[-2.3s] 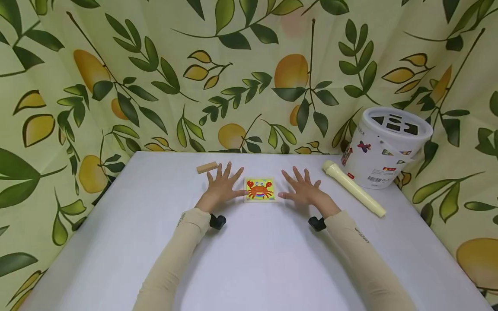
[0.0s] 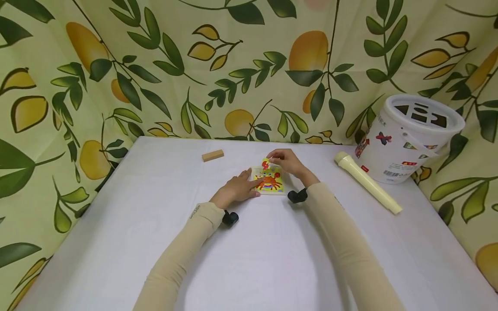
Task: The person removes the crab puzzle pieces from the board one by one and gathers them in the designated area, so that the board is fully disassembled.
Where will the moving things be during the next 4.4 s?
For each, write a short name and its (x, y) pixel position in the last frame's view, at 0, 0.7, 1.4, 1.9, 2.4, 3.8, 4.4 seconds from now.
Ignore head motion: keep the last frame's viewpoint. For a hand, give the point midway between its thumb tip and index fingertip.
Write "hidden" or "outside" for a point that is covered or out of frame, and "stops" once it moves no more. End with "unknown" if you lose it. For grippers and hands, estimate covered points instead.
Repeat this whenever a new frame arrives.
crab claw puzzle piece: (265, 164) (298, 175) stops
crab eyes puzzle piece: (268, 174) (268, 174) (266, 173) (266, 172) (266, 169) (310, 174) (312, 175)
right hand: (272, 160) (303, 169) (265, 169) (265, 171) (268, 167) (301, 165) (276, 174)

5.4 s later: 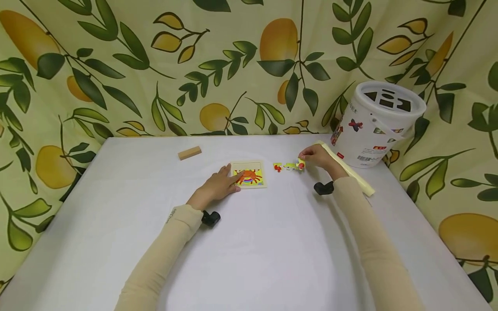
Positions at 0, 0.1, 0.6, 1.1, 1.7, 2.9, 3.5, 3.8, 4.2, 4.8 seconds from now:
crab side body puzzle piece: (239, 174) (239, 174) (239, 174) (237, 175) (237, 173) (277, 175) (280, 179) stops
right hand: (303, 157) (306, 160) (294, 158) (240, 169) (241, 171) (283, 172) (284, 174) (267, 164) (251, 166) (250, 169)

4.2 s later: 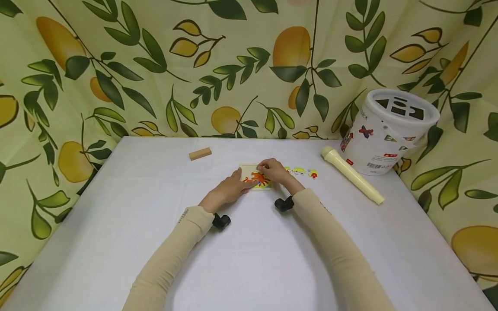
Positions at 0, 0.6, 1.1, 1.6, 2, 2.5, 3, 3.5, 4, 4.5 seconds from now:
orange crab body puzzle piece: (257, 176) (257, 176) (257, 174) (264, 167) (301, 180) (303, 184) stops
right hand: (260, 169) (259, 171) (259, 169) (270, 159) (308, 171) (312, 180) (312, 176) (269, 167) (265, 173) (267, 172)

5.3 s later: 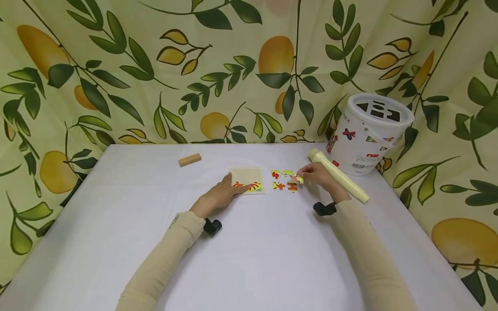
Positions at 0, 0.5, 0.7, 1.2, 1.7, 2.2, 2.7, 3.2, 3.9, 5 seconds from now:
crab side body puzzle piece: (296, 179) (306, 187) stops
crab legs puzzle piece: (238, 186) (238, 186) (238, 186) (238, 186) (237, 187) (237, 185) (272, 192) (279, 201) hidden (280, 200)
right hand: (302, 174) (310, 182) (312, 181) (255, 174) (240, 182) (241, 183) (278, 191) (287, 195) (247, 182) (248, 184)

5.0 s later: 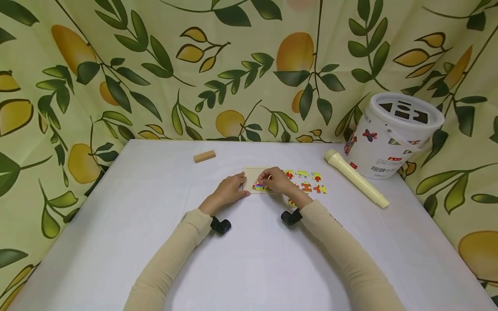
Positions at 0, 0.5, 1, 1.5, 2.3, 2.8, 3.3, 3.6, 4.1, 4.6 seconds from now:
striped crab belly puzzle piece: (260, 186) (281, 186) (312, 200) (312, 202) hidden hidden hidden hidden (312, 202) (312, 202)
crab legs puzzle piece: (269, 185) (269, 185) (269, 185) (269, 185) (269, 185) (269, 185) (267, 185) (269, 186) (294, 185) (331, 201)
right hand: (262, 183) (284, 181) (315, 193) (317, 196) (272, 180) (271, 185) (268, 186) (271, 183) (300, 179) (335, 196)

